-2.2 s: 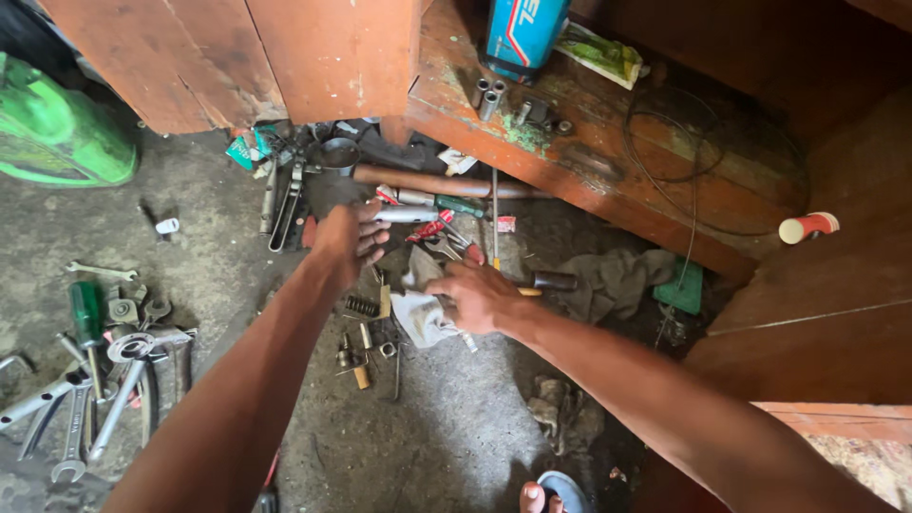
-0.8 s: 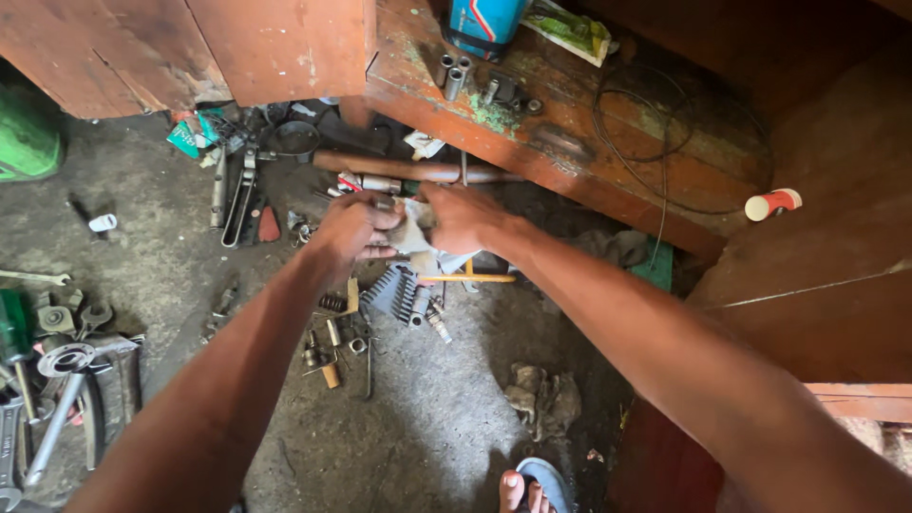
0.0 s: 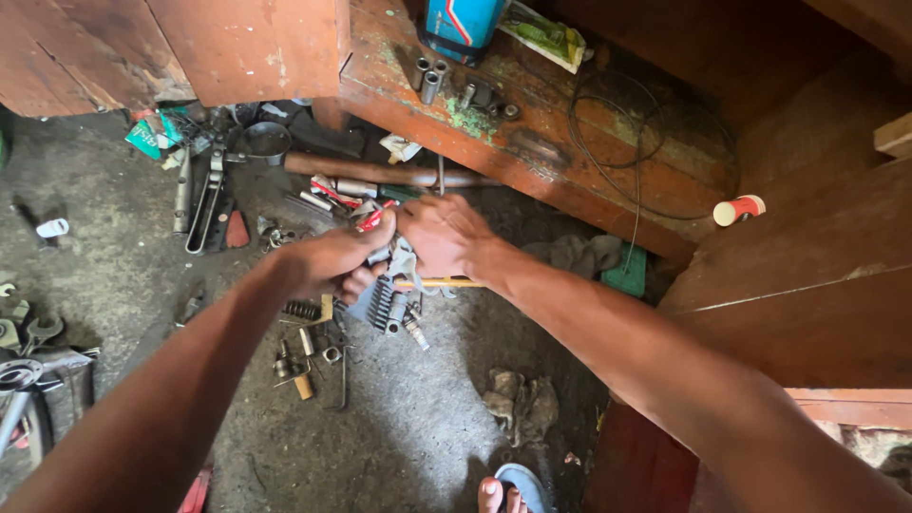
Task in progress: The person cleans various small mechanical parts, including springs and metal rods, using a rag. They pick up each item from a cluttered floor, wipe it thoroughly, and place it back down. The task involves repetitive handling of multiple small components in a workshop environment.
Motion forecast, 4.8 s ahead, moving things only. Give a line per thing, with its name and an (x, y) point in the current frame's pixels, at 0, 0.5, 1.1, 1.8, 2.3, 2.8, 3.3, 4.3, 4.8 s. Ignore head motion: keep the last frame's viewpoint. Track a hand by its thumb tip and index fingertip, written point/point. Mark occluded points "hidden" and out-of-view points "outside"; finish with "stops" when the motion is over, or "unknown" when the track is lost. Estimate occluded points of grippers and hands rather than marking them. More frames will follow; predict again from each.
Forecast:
dirty white rag: (406, 261) (397, 254) (482, 226) (441, 253) (401, 263) (421, 270) (431, 272) (428, 277) (394, 265)
silver tubular socket: (379, 255) (267, 254) (125, 254) outside outside stops
reddish-brown sandpaper piece: (325, 308) (325, 308) (325, 308) (325, 308) (325, 308) (297, 322) (262, 340) (255, 349) (255, 349)
small thin metal part: hidden hidden hidden hidden hidden hidden hidden (314, 248) (365, 230)
left hand: (392, 220)/(379, 270) (385, 259)/(373, 250) (137, 278)/(98, 301) outside (287, 313)/(284, 298) (331, 299)/(330, 275) (293, 308)/(282, 296) (307, 255)/(316, 256) (365, 256)/(373, 253)
right hand: (415, 261)/(403, 225) (415, 261)/(396, 236) (473, 224)/(470, 206) (439, 253)/(431, 234) (402, 261)/(386, 227) (427, 269)/(412, 238) (441, 266)/(427, 241) (424, 265)/(414, 246) (380, 223)/(378, 221)

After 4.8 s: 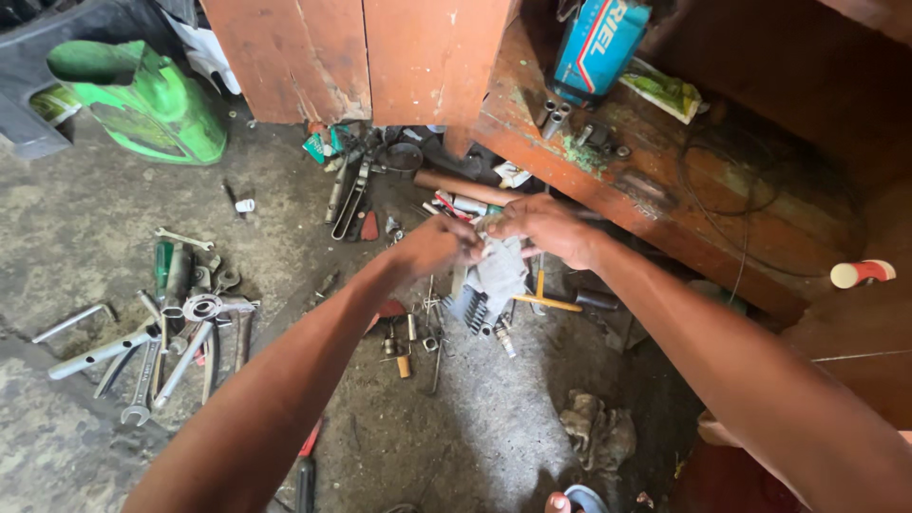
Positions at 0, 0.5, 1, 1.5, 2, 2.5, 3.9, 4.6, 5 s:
dirty white rag: (497, 271) (485, 240) (472, 261) (482, 232) (448, 251) (428, 254) (456, 258) (450, 264) (448, 275)
small thin metal part: (477, 237) (422, 197) (468, 201) (462, 203) (455, 206) (448, 208) hidden hidden (466, 224)
left hand: (474, 259)/(479, 258) (413, 206)/(415, 198) (469, 207)/(476, 212) (437, 229)/(439, 251) (442, 236)/(461, 242) (446, 218)/(460, 228) (460, 236)/(475, 230) (449, 226)/(473, 234) (455, 233)/(476, 246)
right hand: (495, 231)/(492, 230) (511, 216)/(519, 209) (497, 198)/(481, 190) (500, 179)/(487, 198) (462, 187)/(453, 200) (463, 219)/(454, 215) (490, 187)/(481, 192) (482, 221)/(469, 208) (477, 233)/(465, 221)

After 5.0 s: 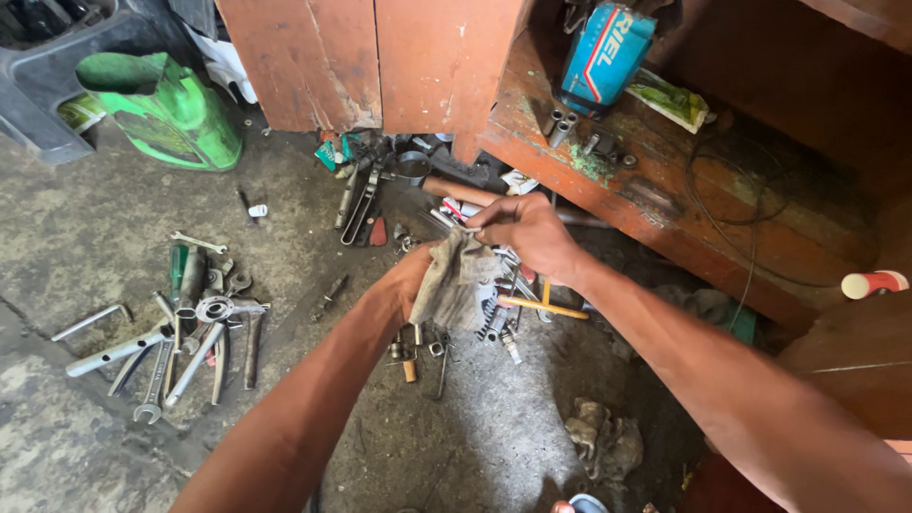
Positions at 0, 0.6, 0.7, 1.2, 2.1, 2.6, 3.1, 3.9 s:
right hand: (481, 238)/(470, 227) (499, 249)/(476, 223) (497, 248)/(478, 226) (490, 247)/(483, 238) (504, 244)/(488, 228) (497, 254)/(500, 253) (484, 246)/(483, 235) (500, 243)/(489, 232)

